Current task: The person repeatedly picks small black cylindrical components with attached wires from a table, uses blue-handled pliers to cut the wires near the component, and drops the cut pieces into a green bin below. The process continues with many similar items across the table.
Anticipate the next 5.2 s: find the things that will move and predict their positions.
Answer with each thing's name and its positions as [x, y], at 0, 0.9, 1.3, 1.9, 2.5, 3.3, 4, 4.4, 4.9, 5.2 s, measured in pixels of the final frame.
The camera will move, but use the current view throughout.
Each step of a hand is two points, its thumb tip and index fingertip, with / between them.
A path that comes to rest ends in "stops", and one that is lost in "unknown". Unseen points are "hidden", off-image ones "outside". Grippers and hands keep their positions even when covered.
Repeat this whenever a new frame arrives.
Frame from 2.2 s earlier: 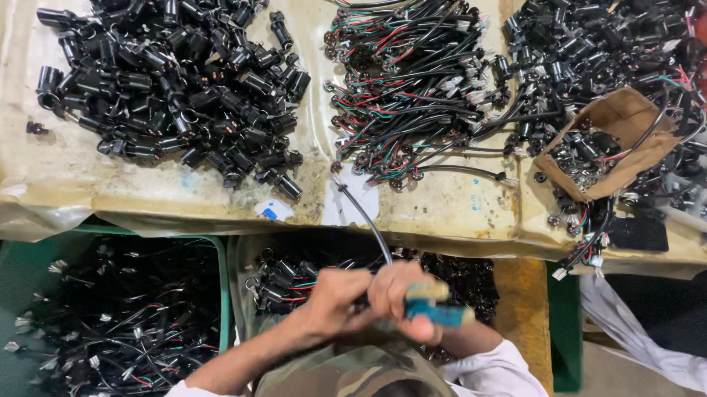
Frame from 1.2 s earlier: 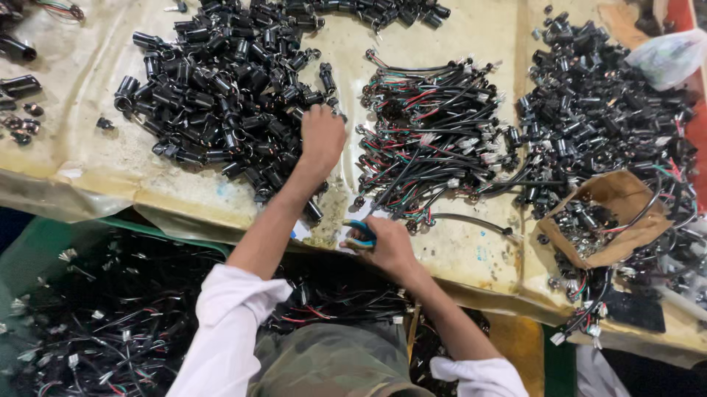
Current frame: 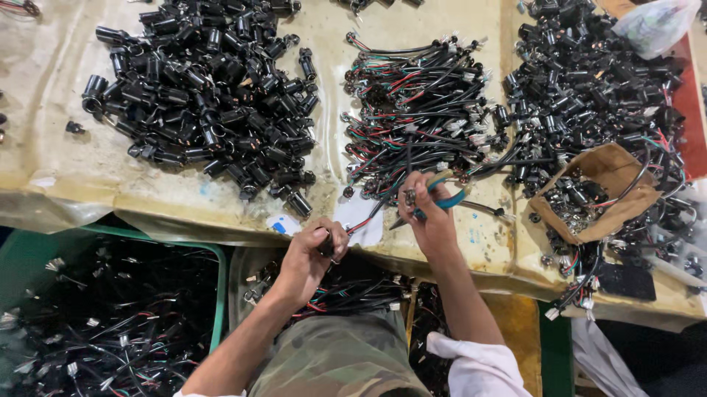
blue-handled pliers: [433, 202] [440, 261] [452, 316] [401, 201] [363, 227] [389, 234] [392, 254] [434, 300] [432, 189] [392, 203]
black cylindrical switch housing: [326, 244] [354, 266] [378, 299] [306, 285] hidden hidden hidden hidden hidden hidden
black cable with connector: [410, 160] [386, 219] [407, 245] [372, 324] hidden hidden hidden hidden hidden hidden
black cylindrical switch housing: [298, 203] [298, 203] [298, 203] [298, 203] [310, 187] [324, 226] [348, 274] [372, 318] [312, 290] [302, 292]
black cable with connector: [381, 204] [381, 204] [381, 204] [380, 210] [411, 193] [406, 203] [393, 209] [403, 241] [369, 293] [360, 315]
left hand: [322, 229]/[334, 241] [372, 275]/[371, 260] [394, 313]/[394, 291] [308, 311]/[320, 280] [304, 196]/[318, 173] [329, 210]/[339, 217] [362, 281]/[363, 263] [395, 322]/[386, 316] [318, 308]/[333, 289] [300, 324]/[310, 287]
right hand: [422, 189]/[420, 194] [421, 275]/[418, 254] [460, 332]/[428, 315] [381, 216]/[389, 194] [356, 228]/[365, 217] [368, 237]/[376, 231] [359, 274]/[377, 258] [422, 309]/[407, 315] [410, 195]/[417, 181] [385, 202]/[390, 188]

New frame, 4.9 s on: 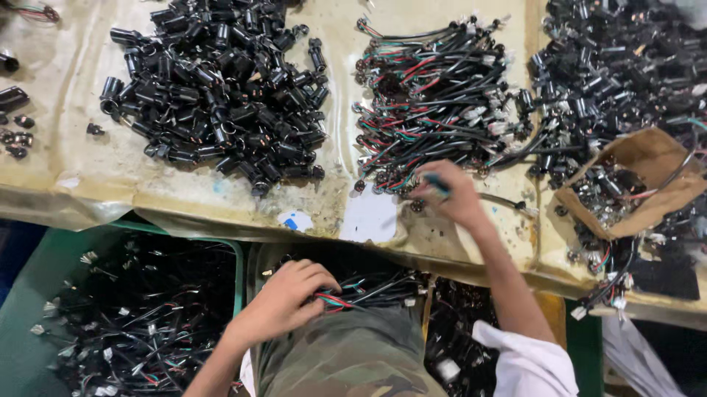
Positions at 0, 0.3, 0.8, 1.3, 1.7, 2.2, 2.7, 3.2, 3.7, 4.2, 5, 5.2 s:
blue-handled pliers: [435, 185] [394, 201] [383, 195] [386, 209] [389, 222] [381, 243] [438, 273] [436, 250] [402, 168] [348, 218] [356, 213] [417, 160]
black cable with connector: [370, 296] [364, 316] hidden hidden hidden hidden hidden hidden hidden hidden hidden hidden
black cylindrical switch housing: hidden hidden [271, 165] [339, 209] [335, 259] [345, 258] [374, 312] [318, 252] [290, 300] hidden hidden hidden
black cable with connector: hidden hidden [386, 167] [386, 163] [401, 177] [382, 202] [406, 227] [358, 220] [370, 295] hidden hidden hidden
black cylindrical switch housing: hidden hidden hidden hidden hidden hidden hidden hidden hidden hidden [337, 174] [325, 200]
black cable with connector: hidden hidden hidden hidden hidden hidden hidden hidden hidden [377, 173] [394, 172] [404, 173]
left hand: [320, 310]/[334, 291] [304, 324]/[314, 287] [287, 182]/[284, 164] [349, 224]/[347, 198] [351, 272]/[358, 248] [365, 267]/[362, 254] [389, 319]/[385, 308] [335, 246]/[333, 237] [306, 315]/[324, 306] [289, 194]/[296, 166] [328, 182]/[337, 160] [311, 185]/[337, 176]
right hand: [413, 192]/[420, 177] [387, 200]/[391, 186] [371, 198]/[363, 191] [346, 231]/[349, 200] [367, 224]/[376, 215] [355, 247]/[367, 240] [447, 273]/[419, 289] [414, 236]/[413, 238] [392, 175]/[401, 164] [353, 217]/[349, 206] [365, 220]/[356, 203] [388, 161]/[388, 161]

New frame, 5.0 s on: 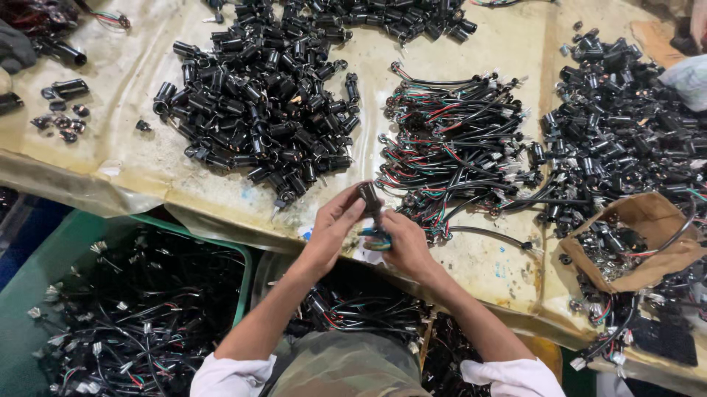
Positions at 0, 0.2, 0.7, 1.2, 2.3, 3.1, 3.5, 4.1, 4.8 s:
blue-handled pliers: [377, 238] [442, 195] [422, 248] [400, 279] [412, 193] [370, 254] [376, 240] [413, 285] [457, 298]
black cylindrical switch housing: [369, 197] [354, 220] [351, 253] [362, 285] [328, 311] hidden hidden hidden hidden
black cable with connector: [418, 204] [429, 206] [380, 193] [382, 235] [380, 329] hidden hidden hidden hidden
black cylindrical switch housing: hidden hidden hidden hidden hidden [343, 182] [357, 237] [374, 297] [384, 333]
black cable with connector: hidden hidden hidden hidden hidden [413, 204] [409, 205] [405, 232] [394, 258]
left hand: [360, 204]/[370, 185] [344, 204]/[367, 200] [352, 241]/[365, 240] [375, 297]/[379, 279] [327, 352]/[351, 316] [352, 198]/[347, 179] [353, 234]/[367, 241] [387, 318]/[382, 302] [400, 344]/[390, 332]
right hand: [384, 246]/[378, 228] [415, 193]/[415, 193] [394, 247]/[405, 241] [375, 282]/[383, 277] [402, 197]/[410, 188] [375, 266]/[374, 250] [373, 254]/[374, 236] [398, 304]/[397, 287] [458, 298]/[433, 315]

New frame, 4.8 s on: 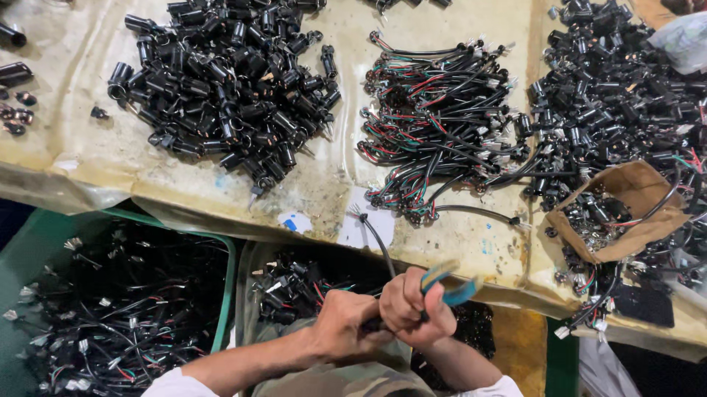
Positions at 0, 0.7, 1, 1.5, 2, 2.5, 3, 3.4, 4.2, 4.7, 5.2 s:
blue-handled pliers: [444, 289] [424, 134] [452, 172] [368, 217] [379, 223] [439, 310] [454, 295] [457, 286] [442, 131] [385, 220] [371, 224]
black cylindrical switch housing: [372, 324] [309, 289] hidden hidden hidden hidden hidden hidden hidden hidden hidden
black cable with connector: [381, 245] [365, 300] hidden hidden hidden hidden hidden hidden hidden hidden hidden
black cylindrical switch housing: [328, 60] [328, 60] [315, 60] [337, 75] [349, 229] [369, 297] [365, 303] [381, 334] [305, 282] hidden hidden
black cable with connector: hidden hidden hidden [418, 172] [416, 185] [418, 215] [389, 237] [395, 257] [365, 304] hidden hidden
black cylindrical switch housing: hidden hidden hidden hidden hidden hidden hidden hidden hidden [331, 95] [338, 145]
black cable with connector: hidden hidden hidden hidden hidden hidden hidden hidden hidden [446, 165] [405, 163]
left hand: [389, 334]/[379, 322] [305, 322]/[325, 283] [350, 86]/[333, 69] [346, 86]/[336, 65] [345, 242]/[357, 232] [371, 313]/[379, 289] [379, 303]/[376, 291] [387, 345]/[388, 325] [305, 312]/[321, 281] [349, 117]/[337, 102] [345, 166]/[351, 147]
right hand: [445, 290]/[420, 306] [418, 137]/[422, 129] [421, 160]/[422, 169] [377, 230]/[375, 206] [375, 241]/[376, 215] [404, 305]/[406, 296] [428, 305]/[424, 287] [495, 273]/[452, 297] [436, 134]/[453, 131] [373, 222]/[384, 212] [369, 236]/[365, 215]

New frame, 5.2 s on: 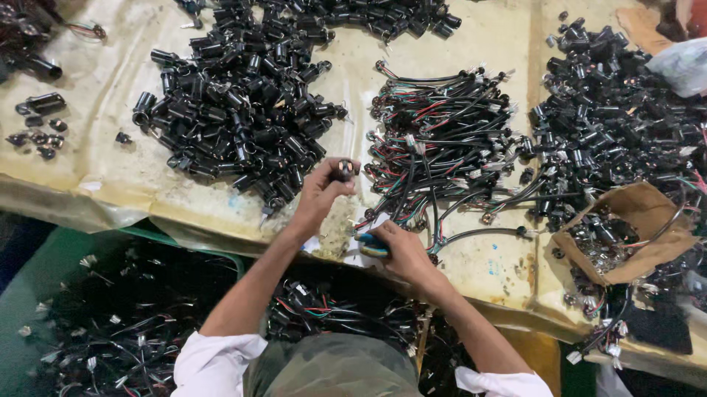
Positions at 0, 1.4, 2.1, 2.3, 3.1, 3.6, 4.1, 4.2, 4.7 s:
blue-handled pliers: [373, 246] [418, 294] [409, 216] [406, 184] [390, 227] [366, 253] [376, 255] [369, 259] [366, 249]
black cylindrical switch housing: [344, 170] [361, 298] [351, 270] [319, 296] hidden hidden hidden hidden hidden
black cable with connector: [407, 187] [399, 249] [389, 243] [384, 256] [369, 321] hidden hidden hidden hidden
black cylindrical switch housing: hidden [343, 157] [343, 157] [343, 157] [343, 157] [353, 164] [359, 271] [391, 243] hidden
black cylindrical switch housing: hidden hidden hidden hidden hidden [334, 118] [334, 118] [334, 118] [340, 133]
left hand: [350, 189]/[356, 172] [375, 312]/[377, 292] [367, 278]/[375, 259] [344, 302]/[359, 288] [321, 325]/[332, 303] [362, 170]/[355, 152] [363, 288]/[372, 266] [395, 255]/[405, 244] [346, 112]/[346, 109]
right hand: [371, 258]/[368, 237] [392, 286]/[406, 286] [397, 219]/[406, 215] [405, 195]/[412, 184] [371, 223]/[376, 212] [373, 262]/[365, 238] [363, 269]/[368, 246] [362, 265]/[365, 242] [357, 256]/[370, 243]

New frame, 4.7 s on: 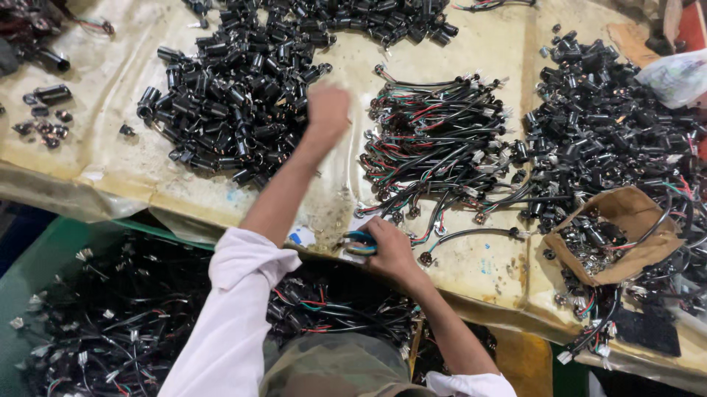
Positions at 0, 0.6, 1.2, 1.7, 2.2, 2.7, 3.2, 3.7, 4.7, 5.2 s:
blue-handled pliers: [360, 243] [359, 248] [372, 262] [415, 266] [432, 296] [404, 288] [456, 321] [449, 287] [358, 246] [357, 236]
black cylindrical switch housing: [334, 127] [340, 144] [329, 192] [354, 244] [370, 290] [355, 292] [380, 340] [384, 346] hidden hidden
black cable with connector: [407, 196] [402, 201] [379, 217] [399, 215] [402, 232] [362, 229] [379, 264] [379, 266] hidden hidden
black cylindrical switch housing: hidden hidden hidden hidden hidden hidden hidden hidden [290, 180] [302, 172]
left hand: [343, 110]/[344, 107] [348, 150]/[348, 139] [328, 176]/[338, 187] [375, 258]/[366, 237] [374, 309]/[378, 288] [366, 306]/[365, 291] [389, 363]/[386, 335] [392, 365]/[389, 341] [304, 262]/[310, 251] [306, 184]/[307, 164]
right hand: [351, 249]/[363, 236] [349, 255]/[360, 240] [356, 264]/[363, 255] [393, 266]/[401, 259] [395, 292]/[400, 278] [375, 295]/[388, 283] [504, 340]/[445, 336] [484, 283]/[445, 310] [364, 253]/[358, 236] [356, 251]/[364, 234]

